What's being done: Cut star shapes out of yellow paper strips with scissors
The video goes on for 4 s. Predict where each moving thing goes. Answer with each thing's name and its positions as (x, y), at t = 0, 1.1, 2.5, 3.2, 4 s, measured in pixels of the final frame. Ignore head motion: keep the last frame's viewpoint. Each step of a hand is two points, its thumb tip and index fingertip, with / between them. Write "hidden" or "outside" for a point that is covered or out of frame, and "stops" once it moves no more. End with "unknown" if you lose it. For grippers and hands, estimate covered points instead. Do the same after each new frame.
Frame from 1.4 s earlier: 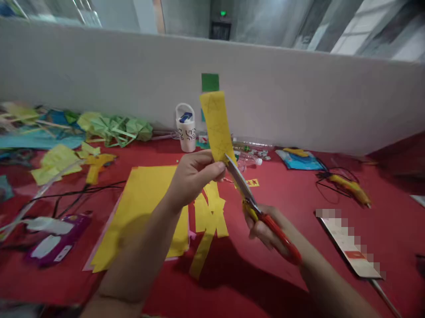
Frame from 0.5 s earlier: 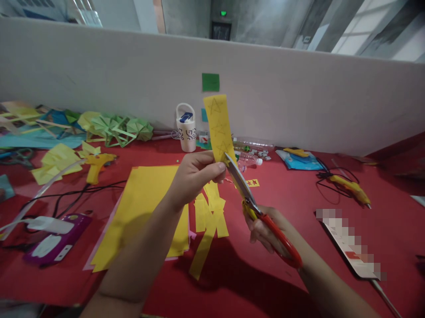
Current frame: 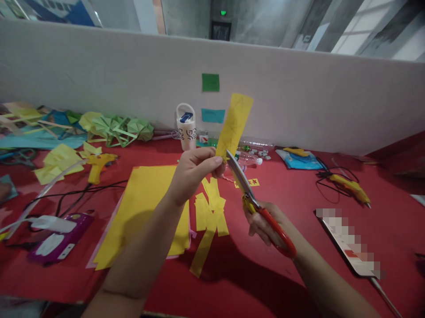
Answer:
yellow paper strip with drawn stars: (233, 129) (255, 152) (253, 168) (250, 168) (247, 168)
left hand: (221, 160)/(221, 173) (221, 162)/(210, 172) (226, 158)/(222, 168) stops
right hand: (241, 213)/(253, 224) (249, 214)/(261, 219) (245, 211)/(259, 218) (249, 210)/(260, 219) (246, 210)/(258, 219)

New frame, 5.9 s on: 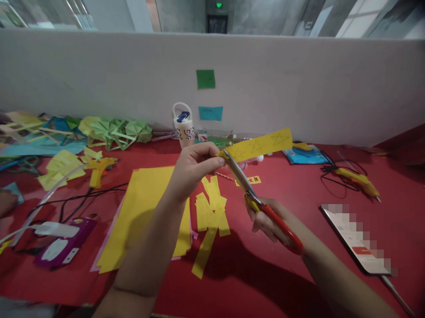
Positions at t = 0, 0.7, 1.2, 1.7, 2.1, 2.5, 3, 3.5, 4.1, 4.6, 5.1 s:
yellow paper strip with drawn stars: (256, 147) (255, 144) (255, 152) (244, 170) (229, 164) (230, 172) (220, 175) (219, 176) (219, 176) (214, 163) (215, 172)
left hand: (224, 160)/(217, 167) (224, 161)/(218, 166) (222, 161)/(219, 164) (222, 154)/(217, 163) (221, 156)/(213, 163) (217, 161)/(207, 168) (211, 167)/(202, 175) (209, 169)/(200, 176) (208, 170)/(200, 176) (207, 171)/(200, 177) (209, 163)/(204, 168)

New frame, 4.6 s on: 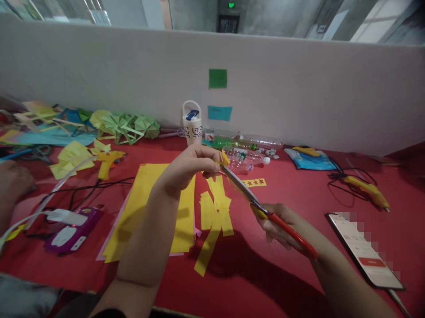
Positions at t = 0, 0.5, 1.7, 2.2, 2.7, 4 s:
yellow paper strip with drawn stars: (226, 162) (226, 171) (237, 175) (234, 152) (254, 164) (258, 168)
scissors with red and yellow handles: (258, 205) (259, 202) (264, 200) (265, 196) (267, 197) (266, 200)
left hand: (219, 170)/(211, 175) (221, 162)/(216, 166) (230, 157)/(225, 165) (228, 148)/(218, 150) (241, 158)/(230, 160) (245, 161)/(238, 163)
right hand: (251, 221)/(269, 226) (255, 216)/(267, 224) (264, 216)/(269, 229) (259, 213)/(269, 223) (267, 216)/(268, 224) (257, 212)/(262, 222)

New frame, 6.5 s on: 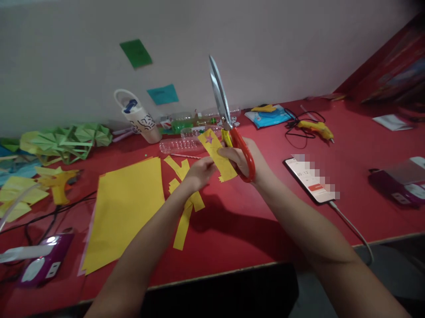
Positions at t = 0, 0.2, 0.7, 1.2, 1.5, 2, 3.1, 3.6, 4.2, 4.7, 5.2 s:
yellow paper strip with drawn stars: (218, 155) (212, 153) (200, 159) (152, 142) (143, 139) (153, 144) (154, 145) (153, 144) (151, 146) (151, 150) (160, 149)
scissors with red and yellow handles: (230, 128) (227, 127) (219, 139) (202, 168) (203, 164) (199, 173) (197, 173) (198, 173) (196, 172) (201, 175) (198, 176)
left hand: (221, 162)/(216, 170) (210, 154)/(208, 162) (201, 159)/(201, 159) (156, 140)/(154, 142) (147, 137)/(147, 143) (156, 142)/(153, 151) (155, 144)/(155, 150) (155, 143)/(156, 148) (153, 143)/(153, 150) (143, 147)/(142, 161) (152, 151)/(157, 159)
right hand: (215, 150)/(226, 153) (210, 148)/(218, 151) (200, 156)/(212, 163) (188, 186)/(208, 181) (189, 183)/(206, 184) (185, 190)/(207, 188) (183, 185)/(204, 193) (184, 187)/(205, 193) (183, 186)/(207, 193) (187, 192)/(211, 190) (186, 191)/(206, 196)

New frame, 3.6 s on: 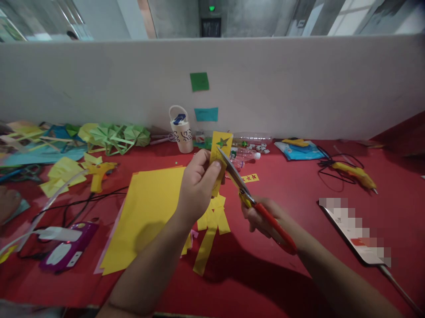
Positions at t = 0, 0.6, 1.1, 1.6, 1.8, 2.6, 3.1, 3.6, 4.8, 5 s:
yellow paper strip with drawn stars: (219, 162) (218, 163) (218, 167) (226, 168) (225, 167) (223, 168) (222, 168) (205, 156) (218, 147) (208, 153)
scissors with red and yellow handles: (249, 196) (249, 195) (252, 200) (251, 201) (251, 201) (251, 204) (252, 204) (247, 199) (259, 194) (253, 196)
left hand: (222, 161)/(221, 165) (221, 160)/(219, 166) (211, 163)/(207, 175) (218, 168)/(220, 176) (217, 168)/(218, 175) (216, 171)/(217, 178) (214, 168)/(214, 176) (202, 151)/(202, 157) (230, 171)/(223, 174) (222, 160)/(217, 175)
right hand: (239, 209)/(249, 218) (241, 209)/(253, 219) (242, 215)/(257, 217) (246, 215)/(251, 222) (239, 215)/(250, 222) (244, 217)/(253, 225) (238, 214)/(253, 223) (237, 211)/(252, 219) (260, 208)/(257, 225) (249, 209)/(255, 222)

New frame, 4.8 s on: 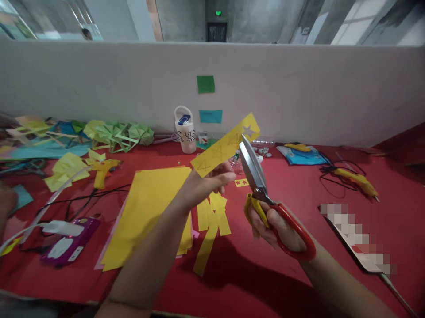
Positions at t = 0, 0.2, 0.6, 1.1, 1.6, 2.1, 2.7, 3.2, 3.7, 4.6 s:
yellow paper strip with drawn stars: (224, 148) (215, 153) (205, 156) (205, 157) (204, 157) (204, 157) (204, 155) (214, 161) (218, 162) (221, 163)
scissors with red and yellow handles: (263, 195) (257, 197) (251, 203) stops
left hand: (235, 171)/(228, 174) (229, 160)/(223, 175) (211, 154)/(210, 176) (211, 157)/(210, 178) (211, 157)/(210, 178) (211, 156)/(212, 177) (207, 153)/(209, 168) (217, 158)/(220, 175) (219, 163)/(224, 177) (226, 163)/(225, 181)
right hand: (265, 209)/(260, 226) (253, 210)/(258, 224) (238, 218)/(254, 224) (240, 219)/(255, 225) (246, 216)/(257, 226) (246, 216)/(257, 226) (242, 215)/(258, 224) (251, 219)/(256, 227) (246, 218)/(251, 225) (249, 217)/(249, 229)

